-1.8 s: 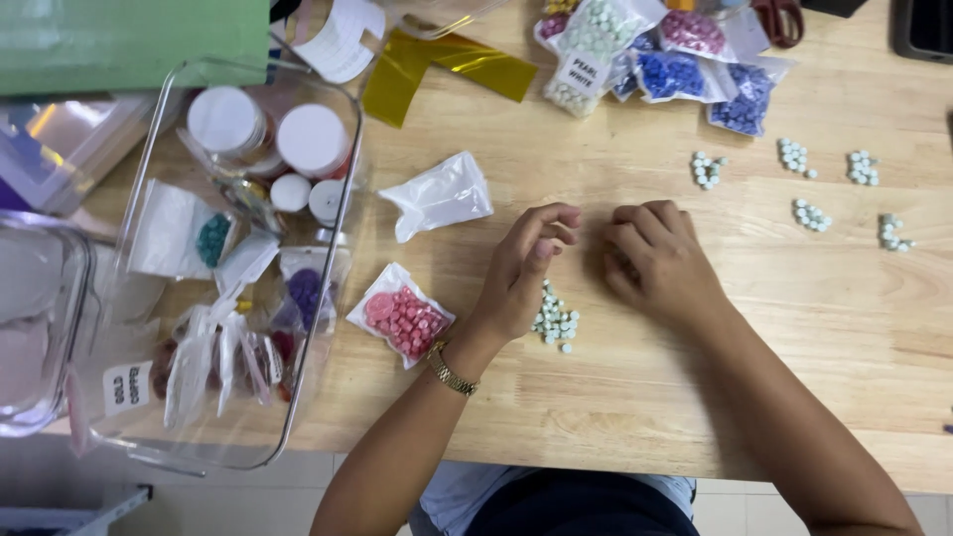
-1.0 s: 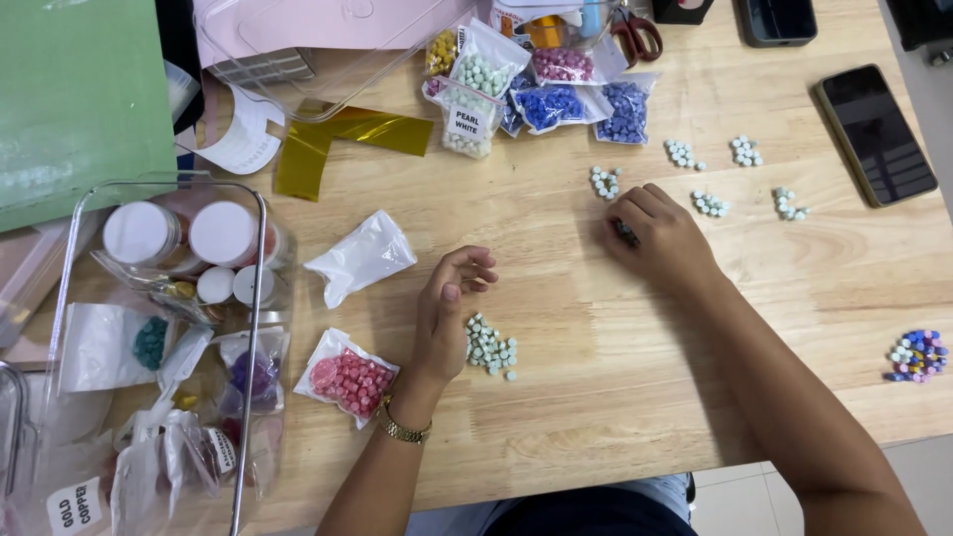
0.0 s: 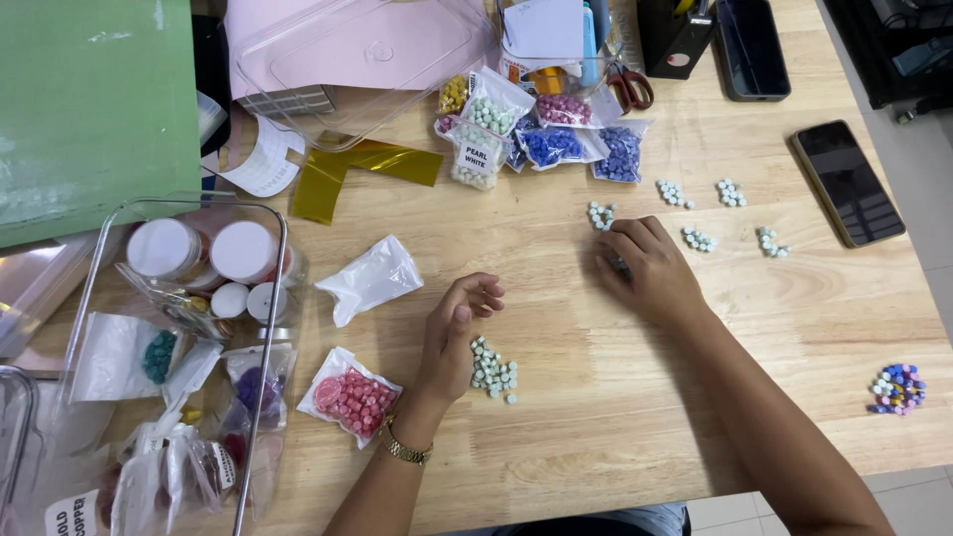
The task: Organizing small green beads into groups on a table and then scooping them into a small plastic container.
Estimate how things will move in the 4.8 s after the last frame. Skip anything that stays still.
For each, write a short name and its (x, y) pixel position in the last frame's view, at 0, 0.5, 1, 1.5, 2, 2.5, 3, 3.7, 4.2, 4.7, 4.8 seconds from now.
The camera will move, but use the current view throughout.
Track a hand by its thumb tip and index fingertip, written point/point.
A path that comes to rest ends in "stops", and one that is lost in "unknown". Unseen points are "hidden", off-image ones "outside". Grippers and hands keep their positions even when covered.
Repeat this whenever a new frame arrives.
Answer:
left hand: (460, 304)/(495, 281) (459, 304)/(496, 282) (475, 311)/(504, 284) (425, 305)/(463, 276) (440, 306)/(479, 286) (472, 314)/(506, 283) (468, 330)/(508, 285) (463, 318)/(502, 282) (452, 315)/(485, 271) (450, 309)/(478, 267) (449, 310)/(477, 268)
right hand: (597, 256)/(599, 239) (597, 259)/(599, 230) (593, 279)/(596, 245) (449, 413)/(445, 377) (450, 386)/(455, 381) (540, 379)/(532, 352) (505, 367)/(502, 352) (524, 353)/(524, 345) (506, 359)/(495, 341) (520, 354)/(512, 335) (537, 357)/(530, 338)

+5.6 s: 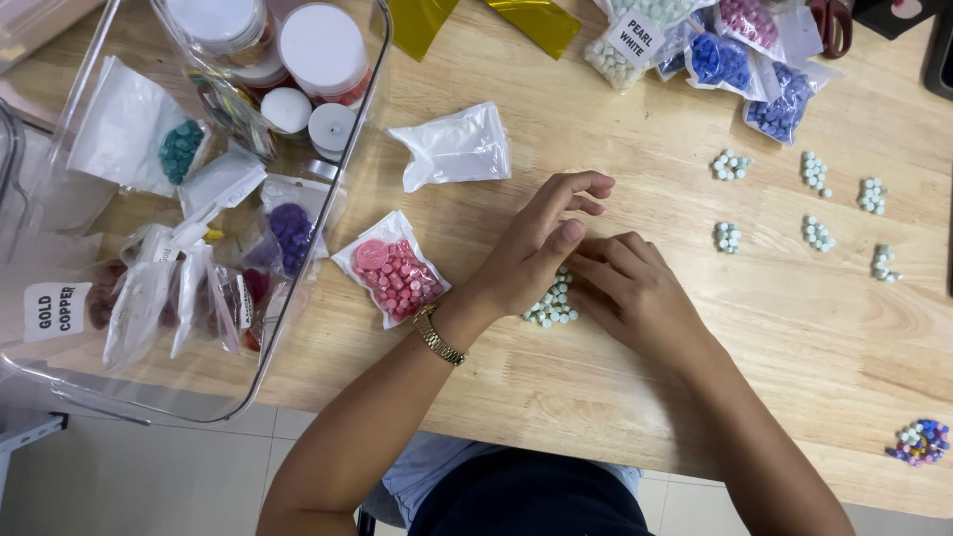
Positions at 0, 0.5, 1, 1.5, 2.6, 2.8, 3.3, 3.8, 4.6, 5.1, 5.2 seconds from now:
small cluster of pale green beads: hidden hidden (654, 309) (654, 309) (654, 309) (654, 309) (647, 308) (738, 321) (850, 338) stops
left hand: (578, 222)/(608, 181) (580, 221)/(609, 184) (578, 219)/(610, 186) (576, 219)/(609, 186) (579, 219)/(611, 187) (579, 218)/(610, 187) (581, 221)/(613, 194) (582, 216)/(613, 192) (585, 216)/(611, 203) (604, 224)/(615, 193) (610, 232)/(623, 197)
right hand: (568, 286)/(564, 262) (591, 287)/(592, 275) (626, 319)/(628, 297) (572, 318)/(568, 306) (563, 351)/(561, 328) (569, 353)/(568, 326) (624, 347)/(623, 320) (646, 297)/(649, 293) (847, 314)/(851, 316) (685, 340)/(693, 348) (636, 342)/(639, 339)

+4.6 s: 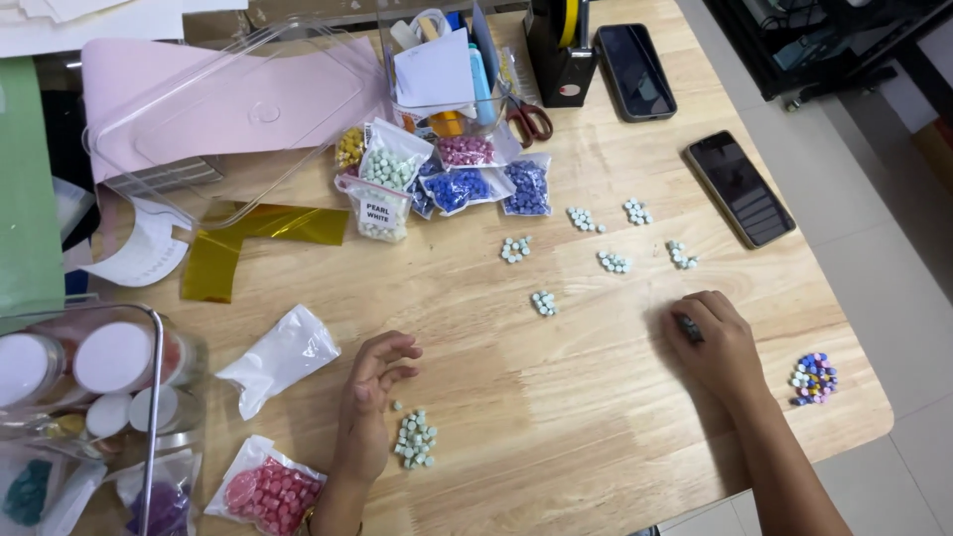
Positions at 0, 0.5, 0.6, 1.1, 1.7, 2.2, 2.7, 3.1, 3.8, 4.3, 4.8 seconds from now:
left hand: (356, 388)/(409, 342) (374, 385)/(405, 336) (383, 388)/(408, 338) (334, 381)/(358, 335) (342, 379)/(365, 341) (342, 380)/(367, 342) stops
right hand: (668, 314)/(670, 314) (544, 412)/(553, 416) (501, 438)/(501, 435) (407, 429)/(398, 421) (400, 427)/(392, 423) (436, 376)/(431, 371) (402, 419)/(398, 412) (426, 397)/(422, 384) (404, 428)/(408, 422) (419, 405)/(410, 394) (407, 433)/(404, 424)

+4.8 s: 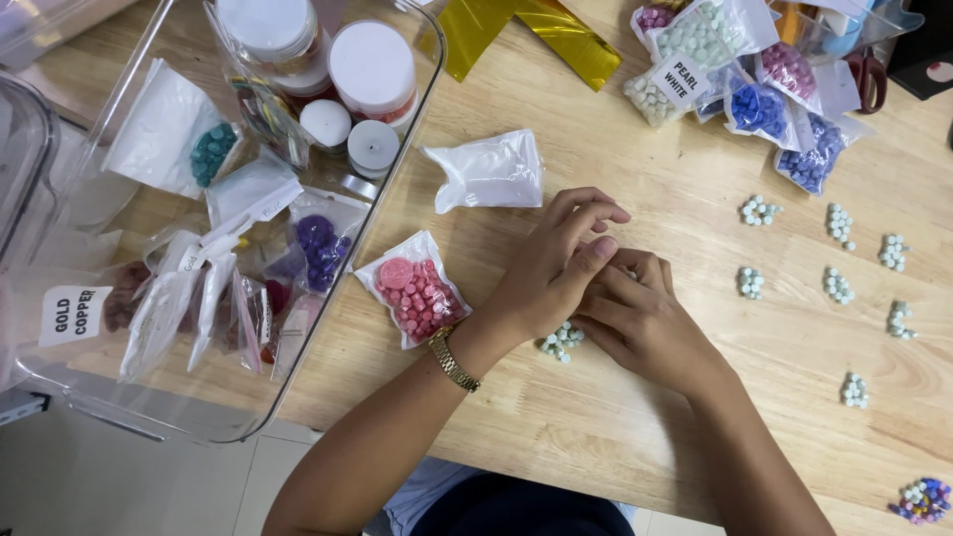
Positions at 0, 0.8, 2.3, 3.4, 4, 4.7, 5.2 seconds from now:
small cluster of pale green beads: (631, 274) (634, 276) (671, 319) (756, 372) stops
right hand: (571, 319)/(572, 310) (605, 309)/(599, 291) (645, 300)/(650, 296) (563, 339)/(561, 323) (587, 324)/(590, 310) (587, 312)/(592, 295) (554, 330)/(557, 325)

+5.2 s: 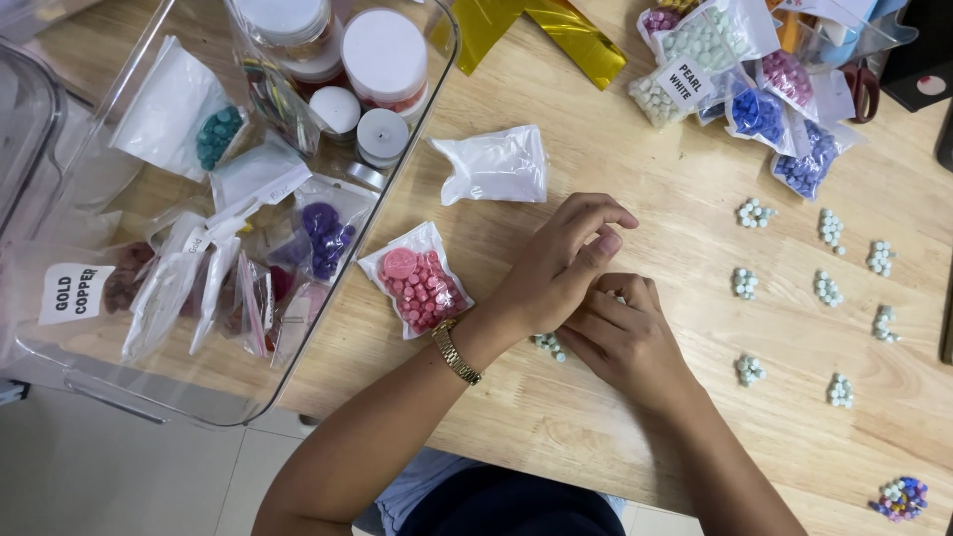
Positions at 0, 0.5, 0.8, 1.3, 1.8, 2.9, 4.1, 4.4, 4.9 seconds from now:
small cluster of pale green beads: (619, 296) hidden hidden hidden (605, 288) (595, 288) (622, 294) (628, 295) (663, 220)
right hand: (555, 324)/(558, 319) (580, 309)/(584, 301) (567, 315)/(570, 311) (557, 309)/(562, 311) (582, 322)/(583, 318) (556, 339)/(558, 330) (583, 287)/(588, 273) (594, 296)/(626, 265) (645, 207)/(654, 206)

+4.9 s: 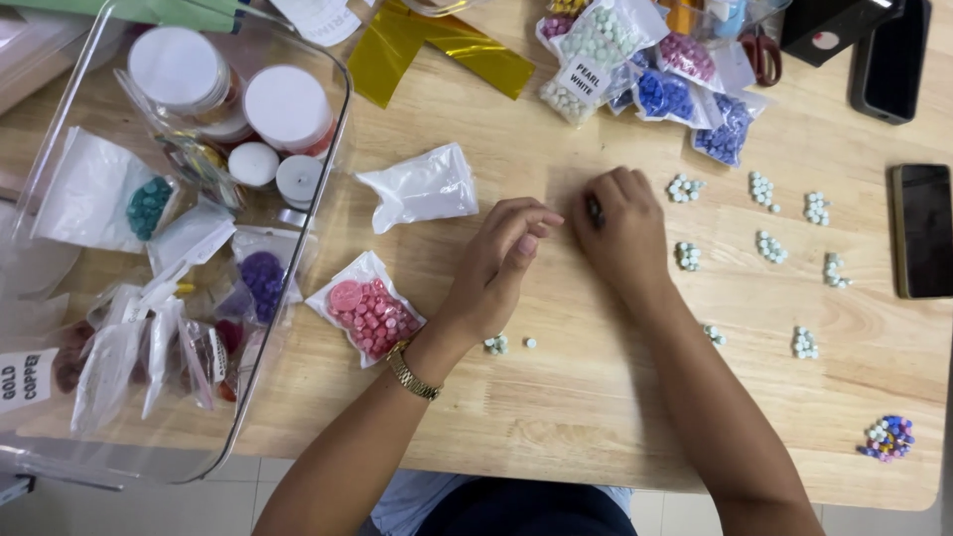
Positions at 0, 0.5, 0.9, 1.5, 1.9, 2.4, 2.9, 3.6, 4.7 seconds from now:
right hand: (579, 200)/(588, 198) (504, 363)/(512, 331) (502, 338)/(500, 330) (539, 322)/(543, 313) (500, 341)/(497, 333) (531, 318)/(532, 311) (498, 328)/(501, 324) (491, 332)/(493, 329) (479, 344)/(486, 339)

